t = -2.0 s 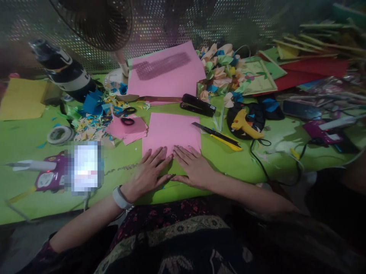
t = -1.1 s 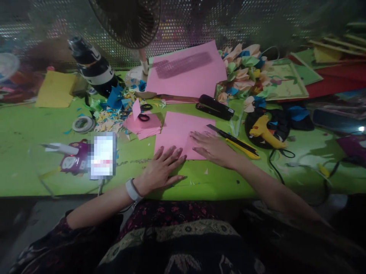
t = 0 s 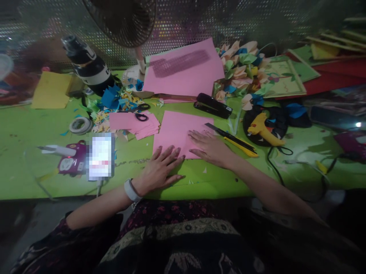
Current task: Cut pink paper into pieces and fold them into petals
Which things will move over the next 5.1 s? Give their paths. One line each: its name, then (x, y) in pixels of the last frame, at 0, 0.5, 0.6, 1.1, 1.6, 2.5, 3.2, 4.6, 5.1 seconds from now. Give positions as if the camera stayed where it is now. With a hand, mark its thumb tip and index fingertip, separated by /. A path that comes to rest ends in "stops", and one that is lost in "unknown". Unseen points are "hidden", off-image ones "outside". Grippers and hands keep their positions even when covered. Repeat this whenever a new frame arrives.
left hand: (181, 176)/(186, 156) (193, 183)/(190, 152) (193, 184)/(190, 152) (195, 184)/(189, 153) (195, 185)/(189, 153) (193, 186)/(189, 154) (193, 187)/(189, 154) (169, 188)/(165, 154) (156, 160)/(154, 140)
right hand: (189, 152)/(184, 134) (189, 152)/(185, 134) (189, 153)/(185, 134) (189, 153)/(185, 135) (189, 153)/(185, 134) (182, 176)/(184, 147) (192, 177)/(196, 147) (198, 181)/(203, 152) (197, 180)/(202, 152)

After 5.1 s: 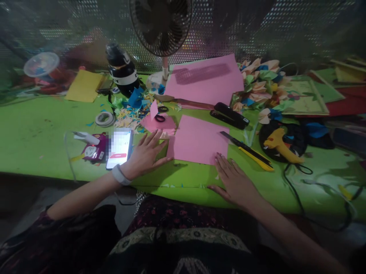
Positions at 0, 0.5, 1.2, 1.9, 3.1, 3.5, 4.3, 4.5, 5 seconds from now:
yellow and black utility knife: (249, 151) (249, 151) (249, 151) (249, 151) (249, 153) (251, 152) (246, 162) (246, 163) (245, 166)
left hand: (170, 160)/(169, 140) (158, 161)/(152, 143) (148, 153)/(151, 142) (172, 165)/(170, 149) (197, 179)/(206, 152) (198, 179)/(206, 153) (200, 178)/(212, 153) stops
right hand: (207, 186)/(217, 158) (208, 185)/(216, 158) (208, 185)/(216, 158) (205, 183)/(213, 155) (246, 152)/(241, 148) (250, 154)/(243, 147) (243, 164)/(235, 158) (243, 165)/(235, 160) (246, 169)/(238, 163)

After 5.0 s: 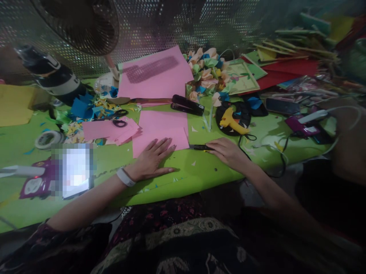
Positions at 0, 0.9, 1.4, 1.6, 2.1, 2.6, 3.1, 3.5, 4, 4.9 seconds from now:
yellow and black utility knife: (208, 148) (202, 150) (199, 151) (198, 154) (200, 152) (195, 152) (200, 151) (204, 151) stops
left hand: (173, 172)/(177, 146) (174, 172)/(178, 145) (174, 172)/(178, 145) (174, 173)/(178, 144) (174, 172)/(177, 143) (174, 172)/(176, 143) (175, 173)/(177, 143) (174, 173)/(177, 144) (168, 175)/(173, 150) (125, 186)/(133, 162)
right hand: (209, 150)/(203, 147) (205, 154)/(197, 150) (201, 154)/(194, 150) (200, 156)/(193, 152) (200, 154)/(194, 150) (194, 155)/(189, 149) (196, 153)/(190, 148) (181, 163)/(177, 143) (178, 167)/(173, 143) (179, 168)/(174, 143)

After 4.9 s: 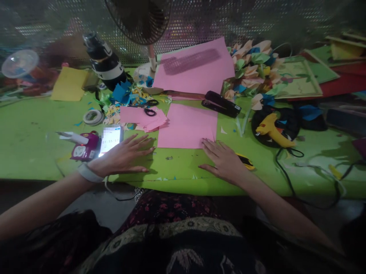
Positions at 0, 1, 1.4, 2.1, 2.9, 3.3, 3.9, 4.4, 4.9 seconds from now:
yellow and black utility knife: (234, 156) (222, 150) (225, 153) (216, 151) (209, 152) (214, 150) (210, 150) (208, 151) (204, 152)
left hand: (146, 171)/(156, 150) (173, 162)/(183, 140) (173, 163)/(183, 141) unknown
right hand: (199, 167)/(200, 141) (223, 156)/(219, 145) (227, 157)/(220, 145) (218, 157)/(212, 147) (211, 157)/(205, 148) (219, 155)/(213, 146) (213, 155)/(207, 147) (210, 156)/(204, 147) (209, 156)/(202, 148)

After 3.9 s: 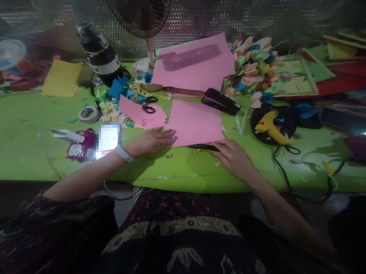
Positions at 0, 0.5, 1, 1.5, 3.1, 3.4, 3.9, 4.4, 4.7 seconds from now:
pink paper sheet: (194, 123) (194, 123) (193, 124) (194, 123) (191, 115) (189, 136) (194, 137) stops
pink paper strip: hidden hidden hidden hidden (185, 129) (185, 109) stops
yellow and black utility knife: (210, 148) (208, 149) (205, 150) (199, 149) (232, 129) stops
left hand: (165, 145)/(178, 139) (166, 145)/(178, 139) (167, 144)/(178, 139) (165, 142)/(172, 141) (169, 130)/(172, 125) (168, 110)/(170, 105) stops
right hand: (213, 153)/(207, 145) (211, 154)/(204, 145) (209, 154)/(202, 146) (203, 155)/(196, 146) (200, 128)/(199, 115) (196, 134)/(194, 124) (205, 119)/(204, 104) (217, 101)/(217, 96) (214, 106)/(212, 98)

